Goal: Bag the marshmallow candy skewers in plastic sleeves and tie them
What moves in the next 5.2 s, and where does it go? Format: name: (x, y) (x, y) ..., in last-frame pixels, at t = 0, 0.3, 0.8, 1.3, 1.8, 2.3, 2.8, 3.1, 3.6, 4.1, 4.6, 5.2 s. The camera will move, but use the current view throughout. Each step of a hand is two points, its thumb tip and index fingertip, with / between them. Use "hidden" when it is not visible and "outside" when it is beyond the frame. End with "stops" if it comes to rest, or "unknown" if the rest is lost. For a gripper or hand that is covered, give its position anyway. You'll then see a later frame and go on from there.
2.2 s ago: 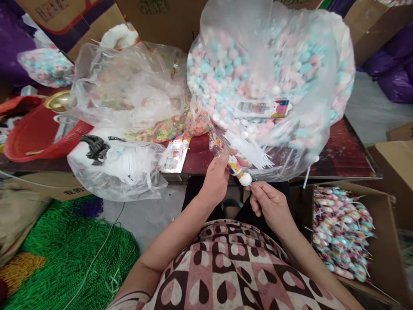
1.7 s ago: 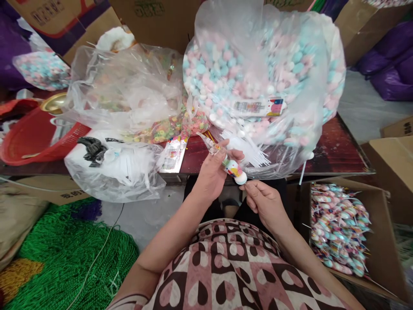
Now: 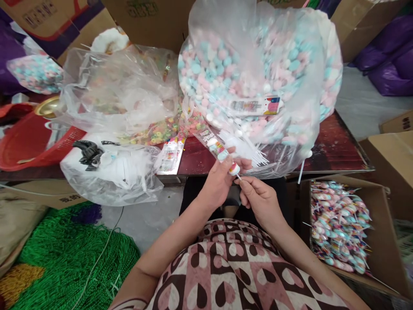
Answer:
marshmallow candy skewer: (229, 164) (229, 170) (231, 174) (234, 176) (238, 171) (242, 171) (241, 167) (243, 169) (246, 168) (239, 166) (241, 159) (236, 159)
printed clear plastic sleeve: (220, 152) (224, 156) (227, 159) (232, 160) (238, 157) (246, 161) (247, 156) (251, 161) (256, 156) (242, 151) (239, 146) (232, 147)
left hand: (230, 153)/(237, 151) (224, 150)/(235, 154) (228, 156)/(238, 162) (239, 167)/(243, 167) (245, 181)/(249, 165) (246, 178)/(243, 159) (240, 170)/(238, 161) (242, 177)/(238, 162) (243, 173)/(238, 168) (237, 168)/(232, 169) (231, 170)/(230, 173) (229, 167)/(232, 163)
right hand: (239, 181)/(233, 183) (233, 187)/(229, 189) (246, 180)/(240, 176) (245, 180)/(239, 181) (246, 179)/(241, 180) (250, 178)/(247, 180) (248, 177)/(245, 175) (246, 173)/(244, 172) (246, 175)/(244, 176) (229, 187)/(229, 193) (241, 185)/(235, 187) (240, 185)/(234, 188)

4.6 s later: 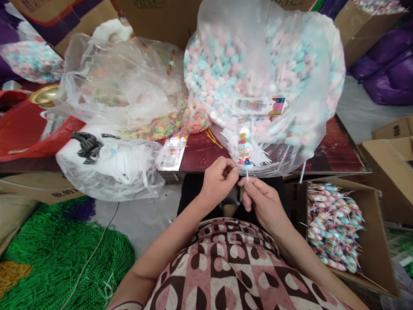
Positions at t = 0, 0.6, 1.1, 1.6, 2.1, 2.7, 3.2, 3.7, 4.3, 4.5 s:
marshmallow candy skewer: (245, 157) (240, 157) (239, 159) (239, 157) (242, 156) (235, 156) (236, 160) (240, 164) (241, 160) (243, 163)
printed clear plastic sleeve: (245, 144) (237, 144) (235, 146) (235, 146) (240, 144) (229, 146) (240, 143) (248, 154) (254, 148) (248, 152)
left hand: (235, 167)/(234, 170) (233, 164)/(237, 161) (231, 165)/(235, 165) (240, 170)/(240, 164) (233, 166)/(237, 165) (241, 164)/(233, 148) (239, 164)/(242, 163) (239, 170)/(248, 166) (240, 162)/(244, 158) (243, 163)/(248, 160)
right hand: (245, 182)/(239, 184) (244, 183)/(237, 186) (244, 183)/(236, 186) (243, 181)/(235, 183) (245, 182)/(236, 182) (241, 180)/(231, 176) (254, 164)/(246, 162) (246, 160)/(245, 167) (248, 164)/(246, 170) (252, 161)/(251, 167)

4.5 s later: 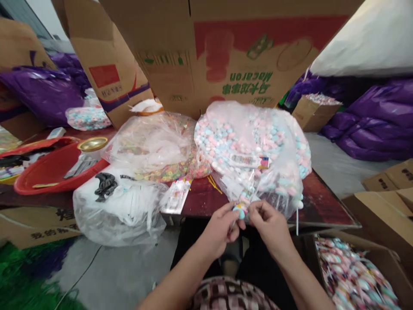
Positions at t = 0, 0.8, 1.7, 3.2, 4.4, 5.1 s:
marshmallow candy skewer: (241, 209) (238, 204) (237, 203) (239, 207) (260, 249) (281, 267)
printed clear plastic sleeve: (245, 199) (242, 193) (239, 193) (241, 194) (263, 229) (288, 253)
left hand: (242, 209)/(246, 207) (242, 210)/(243, 205) (239, 205)/(240, 209) (239, 209)/(241, 220) (270, 268)/(264, 266) (286, 290)/(283, 277)
right hand: (250, 208)/(249, 213) (250, 209)/(249, 208) (245, 210)/(243, 208) (247, 216)/(244, 216) (269, 255)/(261, 247) (293, 285)/(284, 282)

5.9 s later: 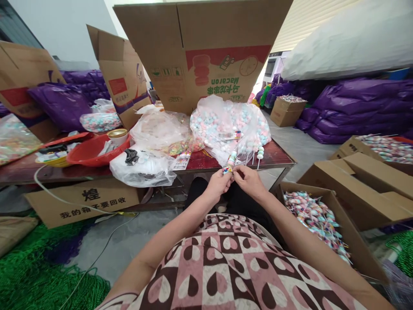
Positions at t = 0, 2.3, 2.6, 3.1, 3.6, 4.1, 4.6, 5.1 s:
marshmallow candy skewer: (230, 165) (216, 144) (220, 146) (218, 150) (229, 148) stops
printed clear plastic sleeve: (232, 158) (217, 138) (217, 138) (212, 142) (226, 141) (226, 145) stops
left hand: (235, 171)/(232, 174) (221, 146)/(218, 148) (224, 145)/(226, 147) (213, 135)/(215, 135) (227, 149)/(225, 149) (225, 155)/(226, 155) (223, 157)/(225, 156) (226, 155)/(224, 151)
right hand: (235, 172)/(232, 173) (291, 192)/(293, 191) (228, 155)/(225, 155) (222, 158)/(219, 163) (229, 154)/(225, 157) stops

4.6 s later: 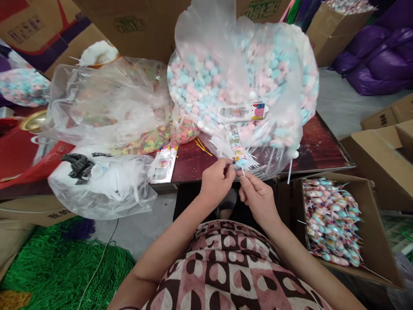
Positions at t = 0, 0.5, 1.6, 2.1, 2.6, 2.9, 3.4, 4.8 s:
marshmallow candy skewer: (239, 158) (238, 155) (228, 163) (230, 163) (230, 165) (228, 162) stops
printed clear plastic sleeve: (236, 145) (234, 144) (229, 151) stops
left hand: (231, 167)/(234, 165) (236, 167)/(233, 156) (235, 167)/(235, 168) (234, 168)/(237, 163) (233, 169)/(231, 170) stops
right hand: (241, 177)/(233, 174) (243, 171)/(234, 169) (236, 163)/(233, 164) (240, 168)/(237, 169) (240, 170)/(237, 172) (238, 168)/(234, 167) (236, 166)/(232, 165) (236, 163)/(233, 166)

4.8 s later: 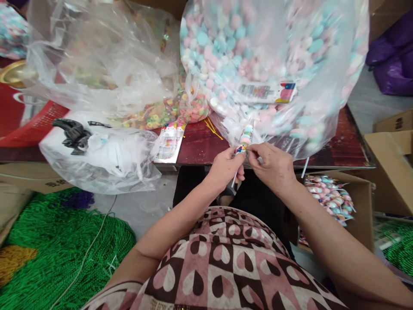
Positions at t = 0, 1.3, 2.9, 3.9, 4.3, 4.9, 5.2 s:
marshmallow candy skewer: (243, 147) (246, 144) (246, 136) (242, 144) (245, 140) (239, 141) (238, 141)
printed clear plastic sleeve: (247, 136) (252, 134) (244, 124) (249, 135) (251, 130) (239, 128) (239, 128)
left hand: (246, 152)/(246, 157) (238, 143)/(238, 146) (256, 142)/(238, 112) (243, 154)/(242, 143) (241, 146)/(239, 149) (241, 147)/(238, 153) (238, 148)/(236, 155)
right hand: (251, 149)/(246, 152) (242, 162)/(243, 159) (248, 164)/(239, 163) (249, 156)/(245, 157) (248, 153)/(246, 152) (248, 149)/(245, 145) (246, 147)/(240, 146)

